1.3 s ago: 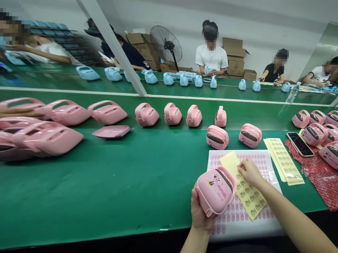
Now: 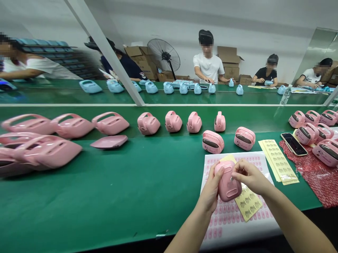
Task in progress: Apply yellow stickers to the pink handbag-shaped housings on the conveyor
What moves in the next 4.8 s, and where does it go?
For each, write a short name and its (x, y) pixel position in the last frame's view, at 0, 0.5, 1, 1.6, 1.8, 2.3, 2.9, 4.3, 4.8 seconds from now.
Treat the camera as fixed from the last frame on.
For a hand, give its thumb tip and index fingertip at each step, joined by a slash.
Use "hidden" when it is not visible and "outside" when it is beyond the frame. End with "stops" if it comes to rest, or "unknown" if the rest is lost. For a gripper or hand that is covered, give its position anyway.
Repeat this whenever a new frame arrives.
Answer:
pink handbag-shaped housing: (228, 181) (228, 181) (227, 181) (219, 178) (216, 178) (212, 179) (213, 178) (211, 182) (210, 183)
left hand: (222, 165)/(222, 160) (223, 165)/(222, 161) (224, 167)/(222, 161) (215, 170)/(216, 165) (211, 170)/(214, 166) (204, 172)/(210, 166) (204, 173)/(210, 166) (201, 183)/(214, 170) (203, 183)/(215, 168)
right hand: (230, 174)/(234, 177) (232, 175)/(234, 178) (231, 174)/(232, 177) (223, 234)/(219, 217) (222, 231)/(212, 218) (221, 236)/(219, 212) (224, 234)/(212, 224) (225, 178)/(230, 172) (224, 182)/(224, 172)

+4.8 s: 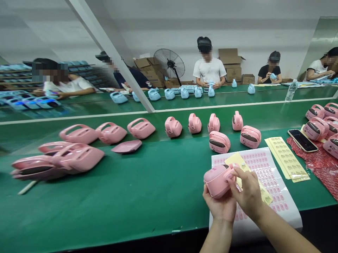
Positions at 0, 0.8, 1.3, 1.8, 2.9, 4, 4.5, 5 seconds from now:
pink handbag-shaped housing: (219, 181) (220, 181) (224, 181) (238, 195) (239, 195) (269, 109) (275, 113) (275, 113)
pink handbag-shaped housing: (237, 122) (237, 122) (237, 122) (237, 122) (237, 122) (237, 122) (241, 100) (247, 103)
left hand: (212, 181)/(223, 167) (214, 182)/(223, 169) (219, 190)/(211, 167) (238, 214)/(230, 177) (239, 213)/(233, 180) unknown
right hand: (232, 179)/(231, 169) (234, 183)/(227, 173) (252, 169)/(249, 152) (241, 186)/(233, 165) (238, 178)/(236, 154) (273, 107)/(281, 100) (247, 113)/(256, 105) (270, 115)/(277, 103)

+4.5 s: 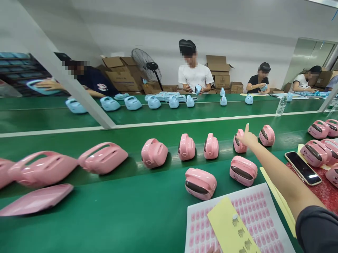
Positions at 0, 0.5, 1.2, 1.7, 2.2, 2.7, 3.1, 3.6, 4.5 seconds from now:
pink handbag-shaped housing: (240, 142) (270, 201) outside outside outside outside outside outside outside
right hand: (241, 133)/(250, 123) (276, 150)/(280, 130) (284, 186)/(283, 188) (276, 175)/(274, 170) (241, 209)/(238, 213) (245, 211)/(242, 214) (241, 208)/(236, 211) (239, 210)/(233, 214) (239, 210)/(231, 207)

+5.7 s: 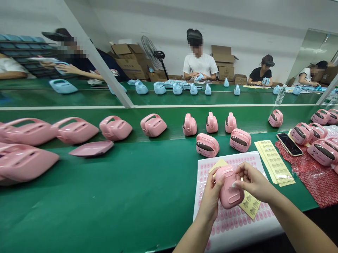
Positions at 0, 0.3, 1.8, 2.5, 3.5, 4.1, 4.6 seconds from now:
pink handbag-shaped housing: (229, 187) (229, 187) (203, 188) (197, 188) (205, 192) (205, 193) (221, 205)
left hand: (224, 174)/(223, 167) (224, 173)/(222, 167) (189, 189)/(197, 178) (182, 189)/(189, 177) (192, 197)/(212, 176) (189, 197)/(208, 181) (221, 226)/(212, 186)
right hand: (234, 185)/(235, 175) (234, 182)/(236, 175) (212, 247)/(200, 232) outside/(197, 251) (218, 190)/(229, 181) (222, 182)/(227, 167) (226, 189)/(220, 168)

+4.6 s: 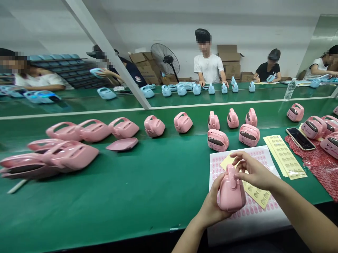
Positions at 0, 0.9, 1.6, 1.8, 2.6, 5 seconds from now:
pink handbag-shaped housing: (232, 191) (232, 192) (231, 191) (212, 182) (207, 191) (278, 115)
left hand: (233, 211)/(223, 174) (233, 209)/(225, 176) (233, 212)/(221, 177) (220, 196)/(196, 172) (214, 204)/(192, 180) unknown
right hand: (236, 177)/(230, 158) (238, 180)/(232, 167) (246, 173)/(246, 159) (229, 213)/(225, 198) (219, 237)/(214, 233) (281, 111)/(291, 106)

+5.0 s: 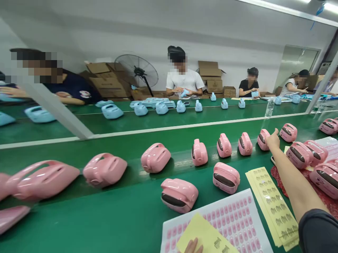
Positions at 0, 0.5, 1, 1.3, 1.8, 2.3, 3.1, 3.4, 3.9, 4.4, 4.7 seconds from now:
pink handbag-shaped housing: (264, 140) (276, 141) stops
pink handbag-shaped housing: (179, 195) (181, 199) (120, 217) (124, 215) stops
pink handbag-shaped housing: (226, 178) (225, 177) (191, 181) (197, 177) stops
pink handbag-shaped housing: (245, 144) (245, 144) (245, 144) (246, 144) (247, 144) (207, 238) outside outside outside outside outside
white sheet of pink stickers: (217, 239) (217, 239) (217, 239) (217, 239) (217, 239) (217, 239) outside outside outside outside outside
right hand: (266, 135)/(276, 129) (228, 172)/(223, 159) (191, 178)/(189, 159) (244, 140)/(249, 131) (257, 136)/(262, 129) (232, 211)/(232, 182) outside outside outside outside outside

